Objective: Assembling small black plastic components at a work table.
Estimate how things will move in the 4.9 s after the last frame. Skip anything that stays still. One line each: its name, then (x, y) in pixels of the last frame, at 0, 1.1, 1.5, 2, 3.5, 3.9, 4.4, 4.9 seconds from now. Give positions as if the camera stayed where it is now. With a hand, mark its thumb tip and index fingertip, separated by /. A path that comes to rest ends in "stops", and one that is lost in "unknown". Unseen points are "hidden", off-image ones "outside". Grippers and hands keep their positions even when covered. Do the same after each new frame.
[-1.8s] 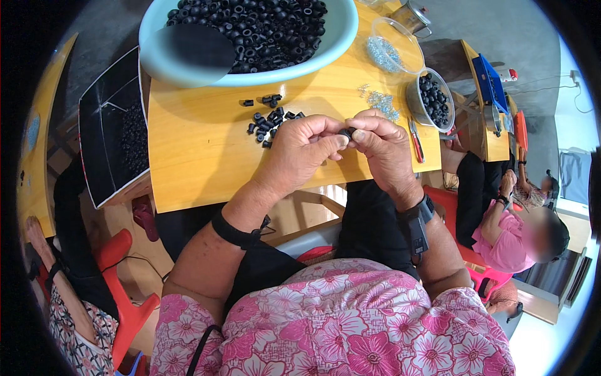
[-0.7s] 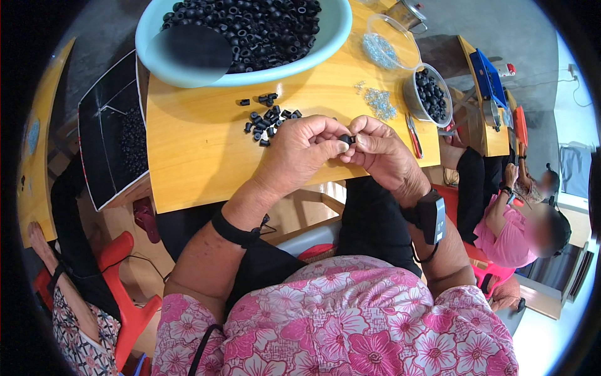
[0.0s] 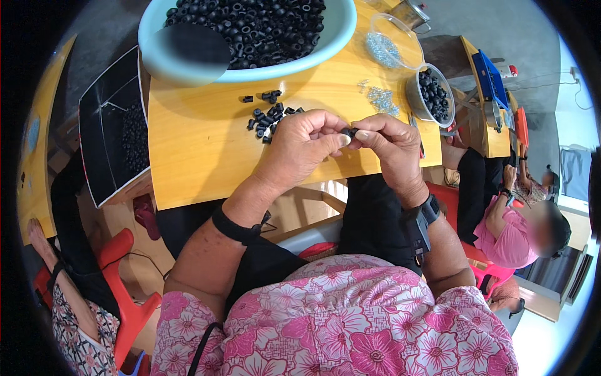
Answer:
round black plastic component: (348, 133) (349, 137) (347, 134) (350, 136) (353, 138) (351, 138) (353, 138) (369, 126)
left hand: (343, 137)/(346, 130) (344, 143)/(348, 136) (343, 139)/(346, 132) (346, 142)/(350, 134) (352, 157)/(357, 122) (351, 155)/(354, 128) (361, 154)/(356, 131) (350, 153)/(353, 120)
right hand: (358, 134)/(352, 129) (363, 135)/(357, 129) (357, 137)/(352, 131) (365, 131)/(357, 128) (353, 149)/(350, 136) (352, 149)/(351, 134) (354, 149)/(353, 133) (363, 139)/(369, 124)

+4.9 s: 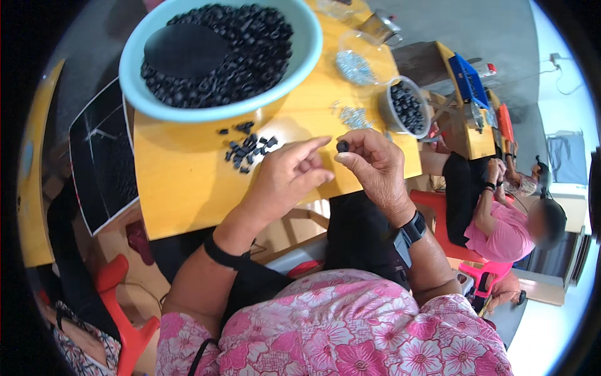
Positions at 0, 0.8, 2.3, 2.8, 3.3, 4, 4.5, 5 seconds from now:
round black plastic component: (343, 147) (397, 104) hidden hidden hidden hidden hidden hidden
left hand: (326, 175)/(327, 142) (321, 180)/(329, 167) (249, 179)/(213, 119) (255, 182)/(215, 117) (256, 180)/(218, 116) (262, 180)/(228, 118) stops
right hand: (338, 160)/(342, 144) (394, 112)/(400, 100) (293, 150)/(297, 106) (280, 166)/(278, 134) (258, 168)/(240, 130) (279, 157)/(262, 133) (208, 109)/(181, 67) (203, 109)/(188, 99)

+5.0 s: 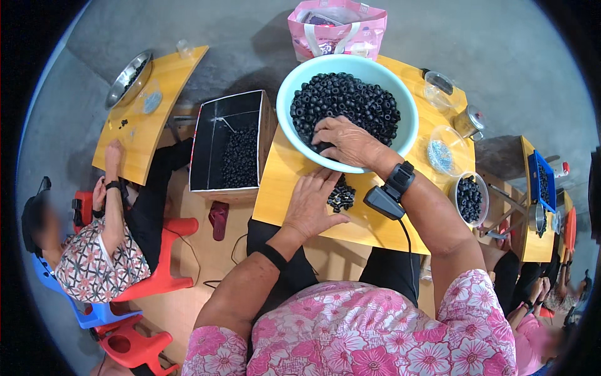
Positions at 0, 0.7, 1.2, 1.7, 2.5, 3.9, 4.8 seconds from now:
handful of black plastic rings: (324, 145) (334, 149) (356, 161) (364, 156) (395, 136) (380, 197) (388, 199)
right hand: (325, 152)/(316, 140) (335, 161)/(325, 141) (344, 178)/(350, 160) (346, 164)/(358, 161) (370, 134)/(378, 135) (369, 202)/(376, 193) (422, 209)/(422, 203)

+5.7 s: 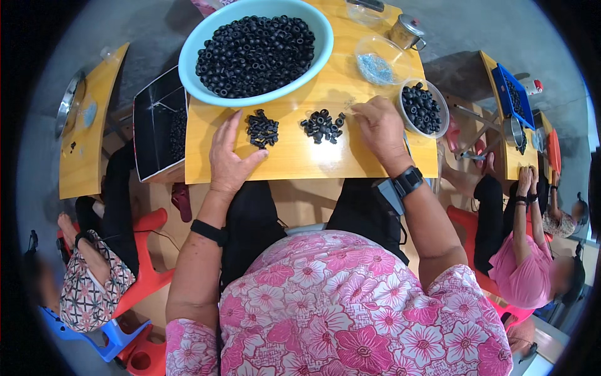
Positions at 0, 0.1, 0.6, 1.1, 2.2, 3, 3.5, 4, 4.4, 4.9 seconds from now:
tiny metal spring clip: hidden hidden hidden (374, 129) (371, 134) (372, 133) (364, 135) (348, 144) stops
left hand: (262, 153)/(240, 111) (261, 153)/(239, 111) (250, 154)/(230, 123) (286, 188)/(288, 159) (291, 182)/(295, 158) (291, 182)/(295, 158) (292, 181)/(295, 158) (312, 152)/(315, 135) (318, 144)/(317, 130) (317, 143)/(317, 131)
right hand: (362, 116)/(357, 110) (372, 116)/(368, 109) (384, 134)/(382, 129) (377, 135)/(375, 134) (376, 137)/(377, 133) (379, 137)/(377, 138) (369, 139)/(369, 138) (354, 146)/(354, 144) stops

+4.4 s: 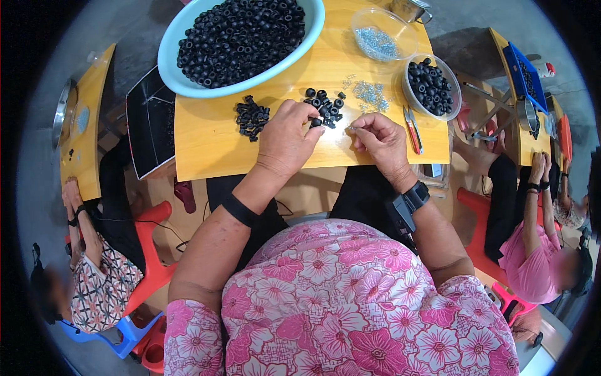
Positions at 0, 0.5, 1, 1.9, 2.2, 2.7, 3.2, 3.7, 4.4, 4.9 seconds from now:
tiny metal spring clip: (348, 129) (348, 128) (326, 146) hidden hidden hidden hidden hidden hidden hidden
black plastic ring cap: (316, 123) (312, 120) (319, 149) (312, 151) (308, 143) (311, 147) (312, 142) stops
small black plastic insert: hidden hidden hidden hidden hidden (338, 127) (335, 127) (321, 139) stops
left hand: (316, 129)/(314, 114) (314, 128)/(313, 115) (323, 158)/(314, 148) (315, 160)/(311, 151) (311, 149)/(308, 142) stops
right hand: (355, 131)/(353, 127) (354, 130)/(352, 128) (336, 145)/(332, 129) (340, 142)/(339, 133) (345, 119)/(344, 113) (344, 127)/(346, 126) (340, 134)/(336, 121) (325, 138)/(319, 132) stops

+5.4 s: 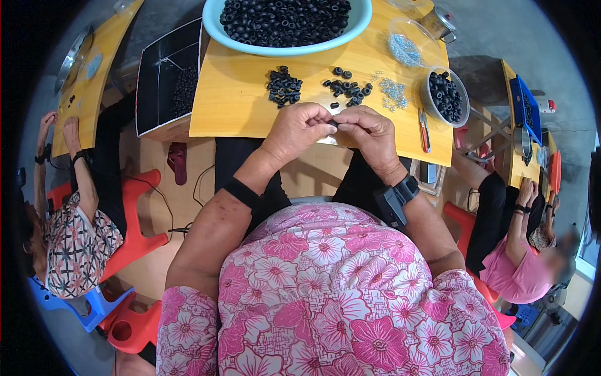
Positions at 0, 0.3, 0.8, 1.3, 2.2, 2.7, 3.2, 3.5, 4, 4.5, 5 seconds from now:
black plastic ring cap: (332, 123) (333, 124) (332, 122) (334, 122) (334, 125) (333, 127) (333, 124) (332, 126) (337, 129) (340, 136) (338, 135)
small black plastic insert: (336, 123) (335, 124) (335, 122) (338, 122) (337, 125) (336, 127) (333, 124) (332, 126) (340, 129) (342, 136) (340, 135)
left hand: (330, 129)/(327, 124) (331, 130)/(326, 125) (332, 129)/(328, 122) (331, 127)/(328, 123) (329, 128)/(331, 122) (329, 132)/(332, 123) (334, 142)/(338, 117) (337, 142)/(337, 119) (328, 135)/(338, 121) (330, 139)/(337, 129) (330, 137)/(336, 130)
right hand: (343, 127)/(338, 120) (340, 126)/(334, 121) (340, 123)/(336, 116) (342, 121)/(336, 116) (340, 122)/(333, 117) (339, 129)/(330, 129) (335, 132)/(329, 123) (335, 133)/(329, 119) (344, 127)/(334, 128) (345, 133)/(338, 138) (341, 135)/(336, 140)

